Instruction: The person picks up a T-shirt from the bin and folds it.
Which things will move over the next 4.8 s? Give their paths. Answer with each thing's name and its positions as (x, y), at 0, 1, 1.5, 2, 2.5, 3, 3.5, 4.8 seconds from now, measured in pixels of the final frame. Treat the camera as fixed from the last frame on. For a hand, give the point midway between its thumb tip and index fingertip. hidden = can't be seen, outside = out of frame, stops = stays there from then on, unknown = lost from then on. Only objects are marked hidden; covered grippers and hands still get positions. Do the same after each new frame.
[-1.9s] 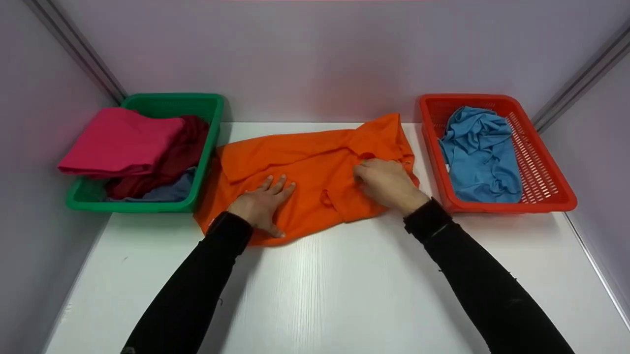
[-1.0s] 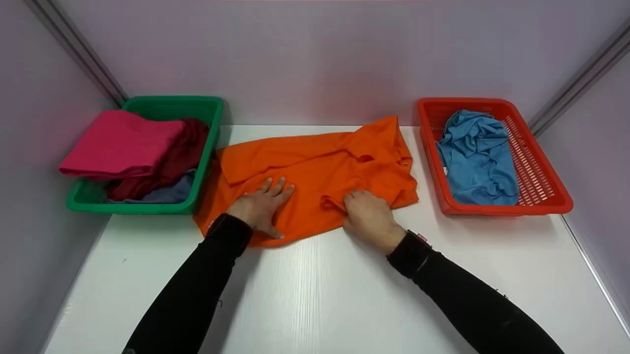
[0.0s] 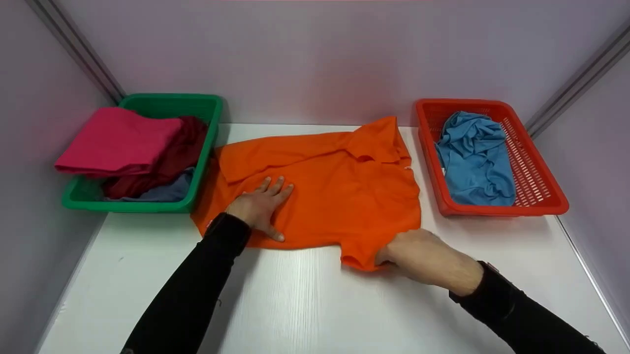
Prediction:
orange T-shirt: (315, 193) (321, 197) (327, 221) (327, 221) (327, 221) (331, 233) stops
left hand: (287, 212) (288, 216) (291, 242) (260, 191) (255, 161) (259, 141) (289, 181) (288, 180)
right hand: (381, 271) (346, 213) (355, 240) unknown

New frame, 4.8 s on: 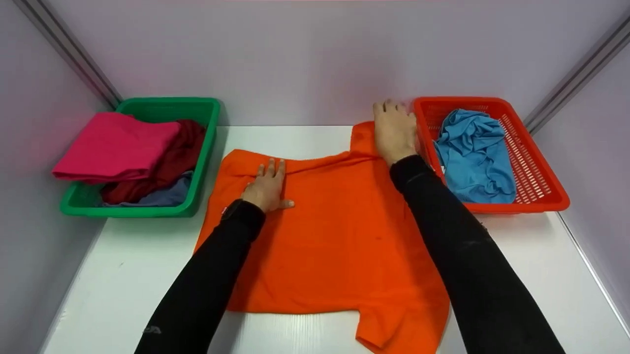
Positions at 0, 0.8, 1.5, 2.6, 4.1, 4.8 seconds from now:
orange T-shirt: (330, 233) (329, 232) (327, 228) (326, 222) (329, 194) (329, 195)
left hand: (286, 181) (289, 181) (284, 165) (277, 208) (258, 239) (234, 251)

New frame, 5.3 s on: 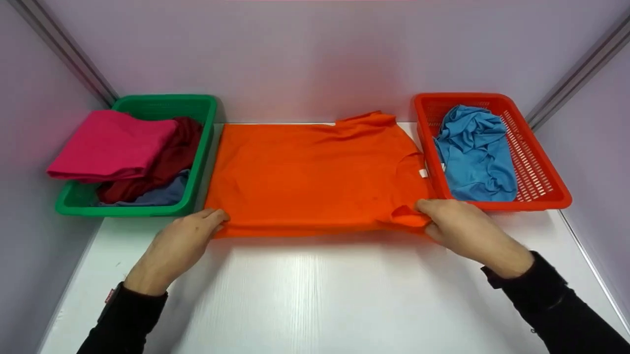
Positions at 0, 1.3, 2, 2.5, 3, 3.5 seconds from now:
orange T-shirt: (326, 181) (323, 193) (322, 193) (326, 212) (327, 224) (327, 224)
left hand: (223, 229) (228, 211) (277, 204) (280, 221) (279, 224) (263, 178)
right hand: (426, 225) (399, 167) (355, 195) (364, 219) (369, 219) (363, 147)

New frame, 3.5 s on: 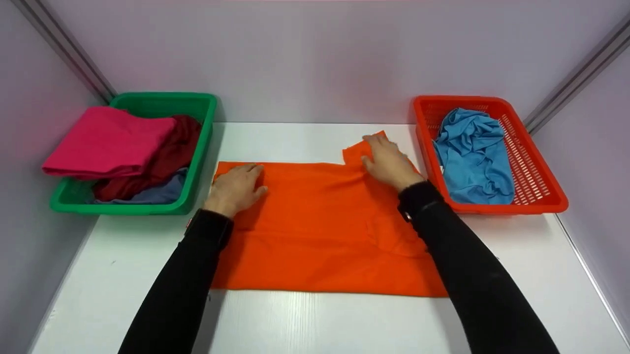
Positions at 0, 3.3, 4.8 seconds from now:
orange T-shirt: (325, 225) (320, 232) (312, 239)
left hand: (262, 178) (267, 203) (303, 215)
right hand: (363, 149) (372, 243) (346, 206)

